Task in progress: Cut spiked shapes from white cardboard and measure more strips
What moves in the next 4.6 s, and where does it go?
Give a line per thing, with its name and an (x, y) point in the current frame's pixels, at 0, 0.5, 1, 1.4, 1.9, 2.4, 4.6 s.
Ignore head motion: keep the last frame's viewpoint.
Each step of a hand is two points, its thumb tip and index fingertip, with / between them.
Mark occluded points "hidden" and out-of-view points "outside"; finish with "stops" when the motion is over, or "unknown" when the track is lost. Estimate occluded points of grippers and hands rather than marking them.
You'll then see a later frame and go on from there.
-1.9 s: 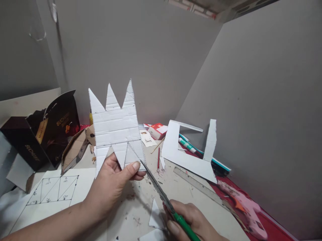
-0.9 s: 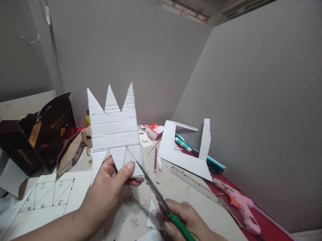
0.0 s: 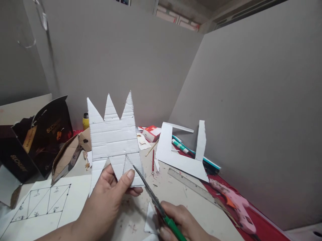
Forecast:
spiked white cardboard cutout: (114, 138) (115, 140) (117, 143) (118, 143) (121, 146) (123, 147) (114, 137)
scissors with green and orange handles: (156, 202) (158, 203) (157, 204) (157, 203) (158, 206) (160, 209) (168, 176)
white cardboard triangle scrap: hidden hidden hidden hidden (136, 185) (140, 186) (135, 164)
left hand: (135, 167)/(132, 164) (136, 170)/(134, 166) (140, 174)/(136, 171) (141, 174)/(136, 170) (144, 179)/(138, 175) (146, 182)/(138, 177) (126, 155)/(125, 151)
right hand: (161, 232)/(164, 232) (162, 231)/(166, 231) (161, 235)/(160, 233) (164, 232)/(163, 229) (164, 236)/(157, 234) (169, 239)/(159, 239) (174, 180)/(168, 166)

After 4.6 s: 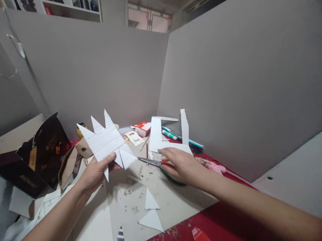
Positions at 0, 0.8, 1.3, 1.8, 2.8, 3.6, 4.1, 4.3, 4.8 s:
spiked white cardboard cutout: (106, 142) (112, 145) (130, 156) (129, 161) (130, 171) (128, 192) (154, 151) (160, 147) (150, 179)
white cardboard triangle scrap: (151, 201) (151, 201) (151, 201) (151, 201) (151, 201) (151, 201) (151, 201) (149, 198) (137, 173)
white cardboard triangle scrap: (152, 220) (152, 220) (152, 220) (152, 220) (152, 220) (152, 220) (152, 220) (152, 211) hidden
white cardboard triangle scrap: (127, 159) hidden hidden hidden hidden hidden (142, 186) (140, 188) (133, 175)
left hand: (118, 154)/(118, 151) (122, 156)/(123, 154) (129, 165)/(132, 166) (125, 160)/(129, 159) (119, 154)/(123, 149) (131, 168)/(135, 169) unknown
right hand: (162, 166)/(157, 155) (156, 175)/(148, 168) (137, 157)/(138, 163) (137, 160)/(137, 166) (132, 162)/(136, 171) (154, 188)/(145, 184) (166, 158)/(162, 156) (172, 155)/(168, 152) (167, 186)/(159, 183)

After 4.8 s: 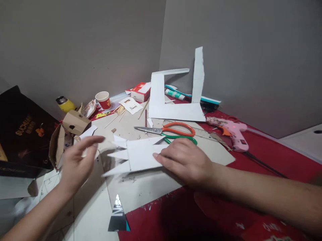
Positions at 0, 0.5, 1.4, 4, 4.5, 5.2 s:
spiked white cardboard cutout: (143, 155) (142, 165) (143, 162) (143, 169) (141, 163) (139, 163)
white cardboard triangle scrap: (127, 148) (120, 140) stops
left hand: (106, 149)/(113, 144) (135, 197)/(145, 185) (140, 175)/(144, 182) unknown
right hand: (165, 160)/(155, 158) (161, 177)/(159, 178) (158, 177)/(160, 181) (161, 189)/(157, 191) (160, 173)/(158, 179) (156, 172)/(158, 176)

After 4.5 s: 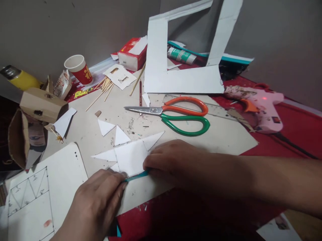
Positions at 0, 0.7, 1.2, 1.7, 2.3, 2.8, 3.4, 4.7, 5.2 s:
spiked white cardboard cutout: (131, 158) (129, 158) (130, 157) (132, 161) (132, 173) (130, 177) (127, 186) (117, 160) (115, 162)
left hand: (123, 187)/(128, 179) (126, 179)/(124, 180) (126, 179)/(122, 182) (108, 154)/(108, 137) (113, 163)/(118, 153) (115, 162)/(122, 163) (119, 169)/(117, 177) (98, 139)/(107, 130) (98, 138)/(110, 129)
right hand: (156, 171)/(154, 177) (151, 169)/(154, 174) (149, 173)/(149, 167) (142, 151)/(137, 141) (141, 158)/(139, 153) (142, 159)/(139, 161) (145, 178)/(143, 183) (120, 145)/(122, 144) (104, 131)/(95, 126)

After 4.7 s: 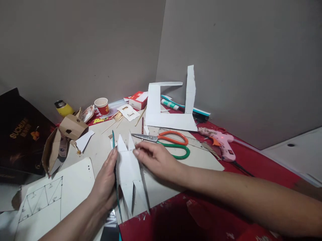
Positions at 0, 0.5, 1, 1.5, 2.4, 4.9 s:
spiked white cardboard cutout: (129, 167) (127, 168) (132, 177) (136, 179) (138, 191) hidden
left hand: (119, 151)/(122, 147) (120, 150)/(124, 147) (118, 147)/(118, 141) (122, 151)/(121, 144) (128, 157)/(131, 149) unknown
right hand: (133, 155)/(133, 156) (125, 145)/(118, 142) (128, 149)/(130, 157) (131, 149)/(130, 158) (129, 160)/(135, 168) (173, 146)/(162, 136)

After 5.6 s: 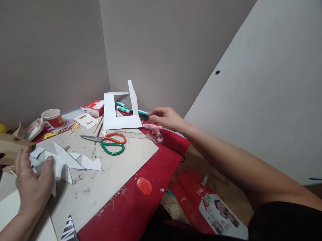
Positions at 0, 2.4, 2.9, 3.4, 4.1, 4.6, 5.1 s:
spiked white cardboard cutout: (59, 163) (8, 175) (8, 175) (8, 175) hidden hidden hidden
frame-shaped white cardboard sheet: (122, 122) (114, 108) (84, 193) (92, 189) (97, 195) (103, 195) (102, 193)
clear plastic ruler: hidden (119, 74) (82, 136) (98, 124) (56, 163) (60, 166) (56, 165)
left hand: (53, 158)/(28, 146) (34, 183)/(52, 162) (32, 152)/(48, 145) (45, 161)/(52, 157) (48, 156)/(56, 157) (59, 157)/(65, 156) (56, 156)/(59, 156)
right hand: (150, 118)/(148, 120) (128, 90)/(129, 90) (103, 141)/(110, 143) (106, 132)/(110, 134) (61, 165)/(72, 167) (66, 173)/(78, 176) (70, 174)/(83, 173)

